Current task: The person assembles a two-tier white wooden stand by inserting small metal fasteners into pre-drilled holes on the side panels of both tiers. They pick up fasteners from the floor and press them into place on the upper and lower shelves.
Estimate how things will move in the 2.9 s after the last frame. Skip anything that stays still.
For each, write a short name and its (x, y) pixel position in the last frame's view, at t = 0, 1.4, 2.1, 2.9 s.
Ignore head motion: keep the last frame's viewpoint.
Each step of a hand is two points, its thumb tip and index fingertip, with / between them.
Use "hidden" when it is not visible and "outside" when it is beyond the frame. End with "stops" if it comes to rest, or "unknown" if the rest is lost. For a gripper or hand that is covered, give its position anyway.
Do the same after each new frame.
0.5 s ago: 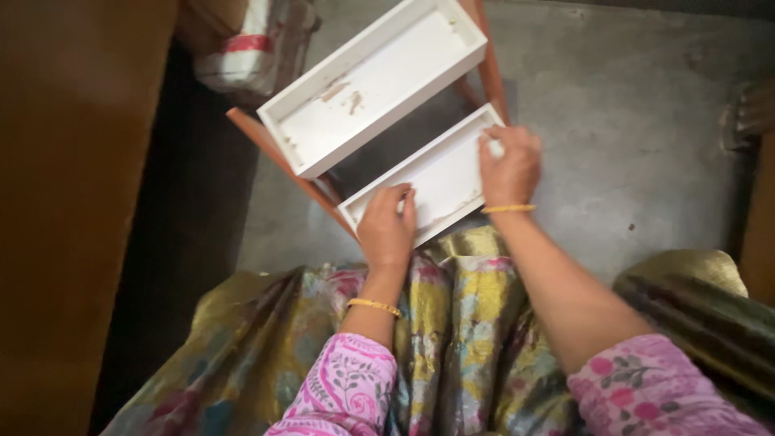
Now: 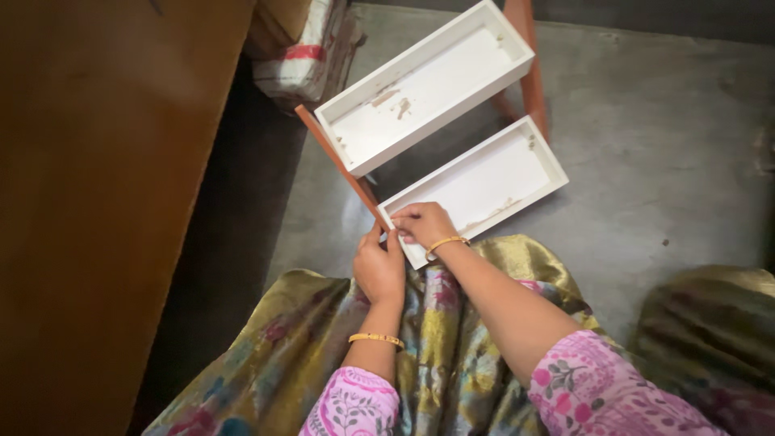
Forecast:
right hand: (396, 220)/(393, 218) (411, 210)/(404, 198) (412, 216)/(397, 206) (405, 215)/(397, 208)

